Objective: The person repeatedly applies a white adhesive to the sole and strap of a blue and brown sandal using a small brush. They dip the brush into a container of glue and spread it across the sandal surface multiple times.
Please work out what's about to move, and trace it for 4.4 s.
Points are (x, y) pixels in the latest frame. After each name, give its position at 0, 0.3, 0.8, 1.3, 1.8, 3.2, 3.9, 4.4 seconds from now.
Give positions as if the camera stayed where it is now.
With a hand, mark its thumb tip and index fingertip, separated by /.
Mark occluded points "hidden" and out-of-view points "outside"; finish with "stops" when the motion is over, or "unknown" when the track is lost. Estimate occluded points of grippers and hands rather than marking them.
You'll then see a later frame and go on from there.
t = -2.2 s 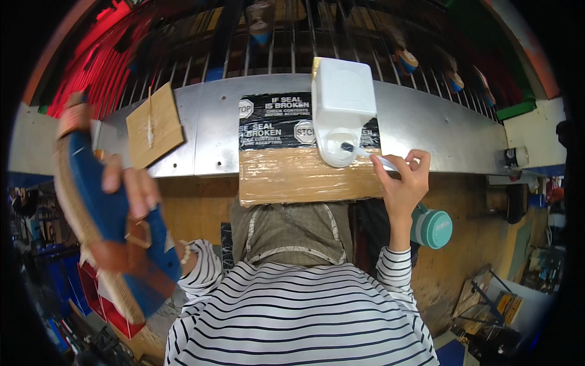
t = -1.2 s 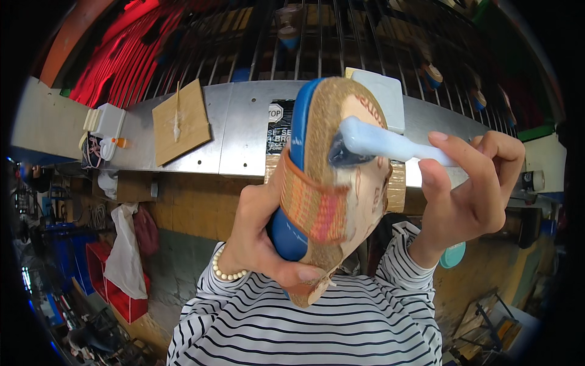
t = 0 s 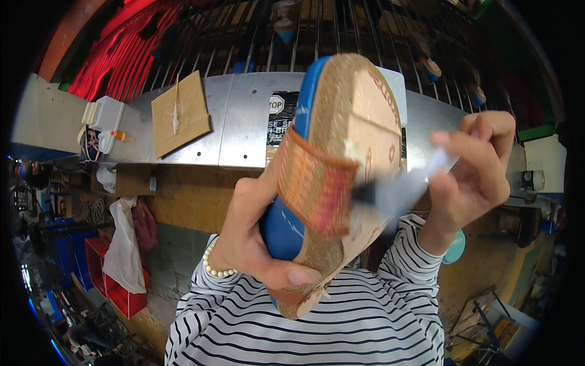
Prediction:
pale blue glue brush with black bristles: (413, 181) (401, 180) (406, 208) (400, 225) (403, 230) (405, 161) (370, 239) (373, 248)
cork sandal with brown straps on blue last: (334, 183) (324, 177) (329, 188) (305, 175) (270, 157) (201, 163) (224, 143) (237, 159)
left hand: (308, 271)/(293, 136) (312, 251)/(287, 128) (312, 245)/(305, 123) (268, 204)/(251, 78) (174, 139)/(193, 66) (138, 133)/(166, 106) (142, 176)/(130, 133) (137, 152)/(172, 97)
right hand: (403, 196)/(436, 136) (401, 191)/(430, 137) (398, 215)/(440, 148) (391, 246)/(430, 179) (392, 228)/(417, 171) (408, 168)/(420, 166) (358, 244)/(393, 201) (365, 243)/(389, 204)

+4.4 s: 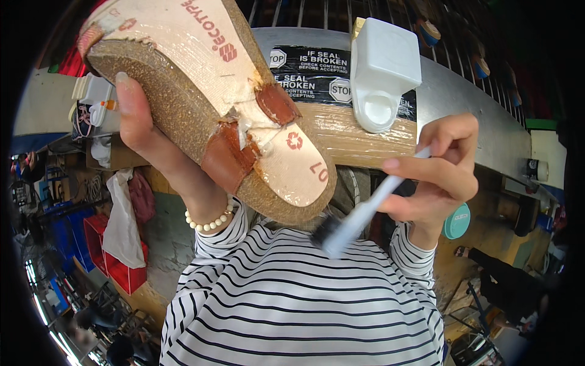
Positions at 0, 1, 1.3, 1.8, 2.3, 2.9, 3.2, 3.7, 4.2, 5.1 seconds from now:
pale blue glue brush with black bristles: (373, 203) (387, 206) (386, 214) (394, 170) (408, 128) (429, 164) (468, 112) (484, 172) (457, 181) (457, 213)
cork sandal with brown straps on blue last: (215, 96) (280, 123) (256, 99) (211, 76) (123, 83) (307, 81) (364, 108) (395, 130) (354, 102) (360, 111)
left hand: (102, 88)/(149, 40) (197, 67)/(242, 44) (174, 61)/(217, 32) (119, 69)/(142, 36) (92, 182)/(92, 66) (199, 169)/outside (318, 177)/(213, 14) (350, 207)/(244, 10) (327, 143)/(187, 2) (286, 102)/outside
right hand: (363, 198)/(392, 152) (378, 213)/(394, 159) (373, 218)/(401, 171) (395, 172)/(413, 147) (414, 135)/(427, 134) (406, 172)/(458, 125) (467, 128)/(513, 98) (478, 168)/(522, 111) (432, 175)/(484, 124) (440, 215)/(485, 165)

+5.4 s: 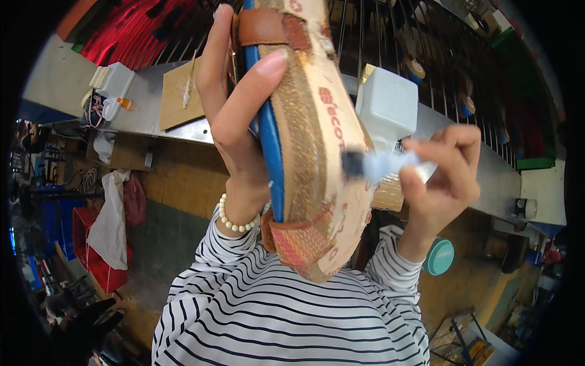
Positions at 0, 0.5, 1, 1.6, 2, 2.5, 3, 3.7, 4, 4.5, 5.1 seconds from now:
pale blue glue brush with black bristles: (393, 163) (396, 187) (409, 212) (400, 176) (368, 196) (366, 228) (366, 231) (378, 235) (396, 229) (391, 213) (382, 175)
cork sandal with brown straps on blue last: (306, 133) (310, 132) (289, 143) (201, 134) (292, 127) (285, 129) (262, 134) (274, 157) (296, 145) (343, 179) (332, 214)
left hand: (307, 96)/(214, 39) (343, 91)/(272, 54) (292, 86)/(218, 41) (249, 99)/(185, 72) (312, 96)/(235, 56) (314, 111)/(230, 56) (312, 123)/(231, 57) (319, 134)/(273, 62) (327, 136)/(295, 64) (362, 171)/(350, 100) (346, 214)/(377, 171)
right hand: (376, 177)/(410, 140) (388, 196)/(427, 151) (391, 207)/(416, 172) (404, 179)/(412, 177) (359, 209)/(392, 172) (352, 226)/(389, 192) (353, 231)/(386, 198) (371, 225)/(395, 193) (379, 225)/(405, 188) (385, 214)/(415, 169) (389, 186)/(403, 131)

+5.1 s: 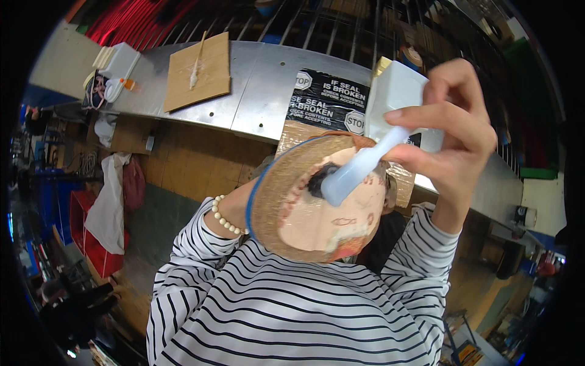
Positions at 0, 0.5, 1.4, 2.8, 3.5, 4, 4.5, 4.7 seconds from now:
pale blue glue brush with black bristles: (373, 156) (353, 152) (440, 151) (432, 153) (444, 146) (403, 158) (400, 163) (430, 159)
cork sandal with brown straps on blue last: (318, 197) (304, 200) (289, 30) outside outside hidden hidden hidden
cork sandal with brown straps on blue last: (410, 55) (410, 55) (410, 55) (403, 35) (325, 48) (221, 84) (182, 108) (302, 104)
left hand: (332, 195)/(369, 156) (356, 200)/(355, 124) (288, 22)/(317, 30) (399, 67)/(391, 47) (246, 27)/(326, 49) (166, 71)/(287, 45) (120, 124)/(194, 76) (213, 140)/(276, 89)
right hand: (380, 169)/(397, 111) (381, 170)/(388, 121) (440, 154)/(442, 154) (430, 159)/(437, 157) (445, 155)/(442, 155) (405, 169)/(413, 162) (410, 173)/(417, 170) (424, 161)/(429, 154)

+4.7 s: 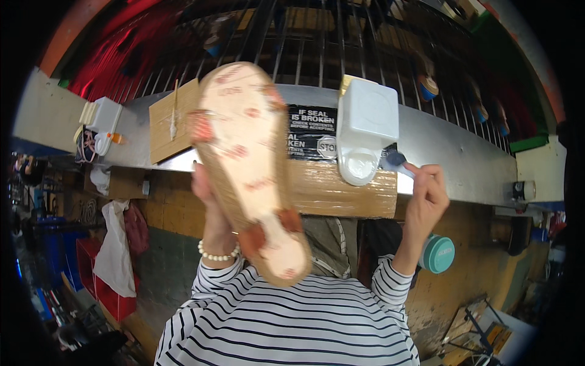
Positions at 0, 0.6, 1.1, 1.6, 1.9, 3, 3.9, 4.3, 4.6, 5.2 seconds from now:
pale blue glue brush with black bristles: (407, 168) (381, 178) (426, 148) (412, 208) (409, 164) (392, 229) (388, 225) (389, 240) (377, 219) (368, 238)
cork sandal with brown straps on blue last: (249, 169) (326, 178) (344, 189) (348, 190) (340, 184) (335, 178) (251, 152) (252, 150) (251, 147) (262, 165)
left hand: (192, 206)/(241, 144) (297, 267)/(311, 146) (320, 307)/(330, 135) (342, 297)/(335, 117) (305, 277)/(334, 147) (281, 191)/(322, 121) (222, 137)/(170, 107) (194, 110)/(166, 90) (179, 103)/(167, 82) (200, 118)/(204, 92)
right hand: (401, 172)/(406, 163) (380, 190)/(420, 153) (428, 160)/(451, 140) (406, 209)/(430, 167) (400, 190)/(426, 151) (392, 216)/(418, 178) (387, 229)/(407, 187) (381, 231)/(406, 201) (370, 230)/(394, 196) (361, 240)/(379, 202)

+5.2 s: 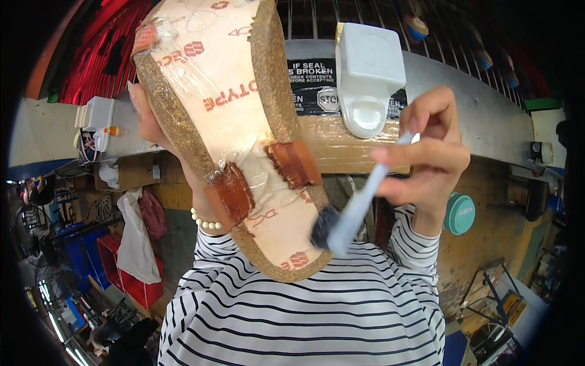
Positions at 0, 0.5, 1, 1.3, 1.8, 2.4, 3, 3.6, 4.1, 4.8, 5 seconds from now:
pale blue glue brush with black bristles: (364, 197) (373, 190) (379, 210) (363, 180) (392, 123) (363, 155) (367, 181) (369, 190) (393, 122) (420, 104) (451, 89)
cork sandal with brown straps on blue last: (233, 124) (247, 127) (218, 105) (228, 108) (195, 130) (245, 117) (239, 114) (250, 126) (87, 109) (307, 88) (340, 101)
left hand: (160, 90)/(165, 64) (165, 80)/(178, 53) (127, 94)/(144, 59) (132, 97)/(153, 58) (138, 86)/(240, 47) (131, 83)/(185, 32) (146, 85)/(180, 68) (171, 81)/(200, 51) (73, 144)/(81, 63) (301, 109)/(247, 64) (317, 138)/(259, 79)
right hand: (358, 199)/(373, 151) (368, 188)/(384, 143) (375, 197)/(404, 158) (373, 186)/(399, 151) (406, 132)/(415, 124) (368, 184)/(395, 126) (362, 188)/(395, 139) (367, 192)/(382, 151) (398, 131)/(412, 125) (414, 131)/(468, 83) (457, 110)/(502, 81)

